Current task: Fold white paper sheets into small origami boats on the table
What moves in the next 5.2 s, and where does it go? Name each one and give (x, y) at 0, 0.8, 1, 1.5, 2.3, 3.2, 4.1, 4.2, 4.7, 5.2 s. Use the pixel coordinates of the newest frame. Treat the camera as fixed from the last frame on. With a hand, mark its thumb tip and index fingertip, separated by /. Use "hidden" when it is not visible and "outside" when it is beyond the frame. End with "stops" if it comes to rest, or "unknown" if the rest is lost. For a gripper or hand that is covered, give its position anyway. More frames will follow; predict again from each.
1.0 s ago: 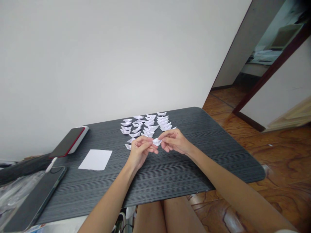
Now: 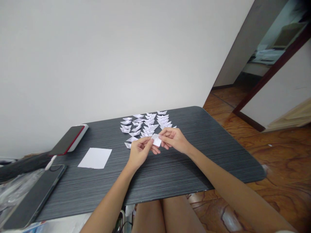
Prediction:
left hand: (156, 140)/(158, 141) (154, 143)/(153, 143) (154, 142)/(154, 142) (155, 143)/(157, 140) (157, 143)/(159, 145) (155, 141)/(150, 152) (158, 144)/(154, 139) (158, 145)/(155, 138) (158, 144)/(155, 137) (153, 140)/(152, 134)
right hand: (159, 137)/(158, 137) (163, 141)/(159, 140) (163, 140)/(159, 141) (159, 138)/(158, 138) (157, 141)/(159, 142) (158, 137)/(160, 139) (155, 142)/(151, 136) (155, 143)/(151, 135) (156, 142)/(152, 135) (159, 140)/(152, 139)

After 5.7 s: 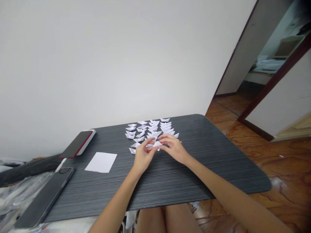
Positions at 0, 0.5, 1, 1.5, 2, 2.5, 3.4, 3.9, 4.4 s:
left hand: (158, 147)/(155, 139) (163, 150)/(161, 153) (163, 152)/(161, 157) (160, 149)/(159, 148) (159, 151)/(160, 148) (160, 150)/(159, 148) (154, 145)/(153, 145) (162, 151)/(158, 139) (158, 148)/(156, 140)
right hand: (159, 147)/(157, 143) (158, 148)/(158, 148) (159, 147)/(163, 150) (161, 147)/(158, 150) (161, 149)/(158, 151) (161, 148)/(158, 150) (165, 141)/(161, 143) stops

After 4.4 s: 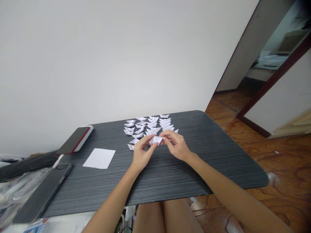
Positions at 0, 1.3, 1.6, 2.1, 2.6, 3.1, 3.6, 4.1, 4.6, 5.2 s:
white origami paper boat: (156, 140) (155, 142) (154, 142) (157, 141) (157, 142) (158, 145) (158, 144) (158, 139) (155, 140) (146, 136)
left hand: (156, 144)/(155, 136) (159, 147)/(158, 139) (159, 147)/(158, 140) (158, 145)/(158, 139) (158, 142)/(160, 143) (163, 146)/(162, 151) (153, 140)/(154, 152) (153, 141)/(154, 138) (150, 140)/(151, 140) (122, 145)/(124, 143)
right hand: (164, 139)/(160, 138) (162, 143)/(159, 144) (161, 145)/(157, 145) (160, 143)/(157, 136) (159, 142)/(159, 142) (159, 144)/(159, 146) (161, 139)/(163, 144) (163, 137)/(161, 140) (164, 140)/(162, 142) (151, 135)/(151, 136)

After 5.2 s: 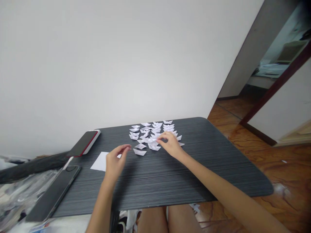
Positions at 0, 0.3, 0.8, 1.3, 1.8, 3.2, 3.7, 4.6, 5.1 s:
white origami paper boat: (152, 140) (133, 141) stops
white paper sheet: (102, 162) (102, 162) (102, 162) (108, 163) (107, 157) (82, 150) (153, 141) (165, 143) (163, 143)
stack of white paper sheets: hidden hidden hidden hidden (107, 166) (108, 161) (101, 159) (110, 161) (109, 161)
left hand: (129, 148)/(131, 147) (105, 165)/(107, 159) (107, 173)/(110, 163) (106, 172)/(110, 165) (100, 162)/(102, 159) (76, 154)/(73, 153) (131, 145)/(129, 139) (101, 172)/(109, 156) (106, 163)/(113, 150)
right hand: (156, 140)/(156, 141) (138, 141)/(138, 142) (137, 141)/(138, 141) (149, 144)/(149, 144) (155, 143)/(154, 143) (111, 168)/(117, 158) (154, 139)/(153, 142) (166, 141)/(165, 143) (165, 141)/(162, 144)

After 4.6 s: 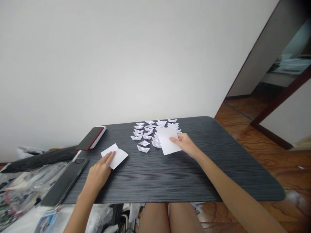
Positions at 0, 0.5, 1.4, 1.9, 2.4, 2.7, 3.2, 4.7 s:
white paper sheet: (169, 140) (166, 141) (164, 141) (162, 141) (164, 147) (164, 148) (164, 150) (159, 145)
left hand: (107, 165)/(114, 152) (111, 157)/(117, 145) (162, 145)/(161, 136) (162, 144)/(162, 143) (161, 142)/(160, 141) (161, 143)/(160, 141) (161, 143)/(161, 143) (154, 139)/(155, 140)
right hand: (169, 138)/(168, 141) (169, 139)/(166, 142) (168, 142)/(162, 138) (170, 140)/(169, 134) (169, 141)/(170, 141) (169, 142)/(169, 142) (169, 143)/(169, 142) (164, 153)/(167, 156)

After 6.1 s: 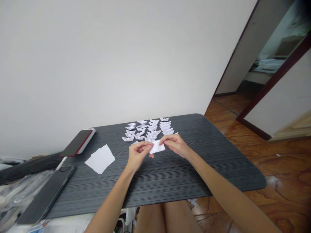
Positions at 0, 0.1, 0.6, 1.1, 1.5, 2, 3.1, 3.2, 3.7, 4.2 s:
white paper sheet: (157, 146) (157, 146) (158, 147) (157, 151) (155, 147) (156, 150) (156, 153) (156, 153) (155, 153) (154, 151)
right hand: (163, 143)/(159, 145) (163, 143)/(158, 141) (161, 144)/(158, 138) (159, 145)/(159, 145) (159, 147)/(157, 148) (158, 145)/(158, 147) (160, 148)/(159, 150) (160, 148)/(159, 150) (158, 148)/(157, 146) (156, 147)/(157, 147)

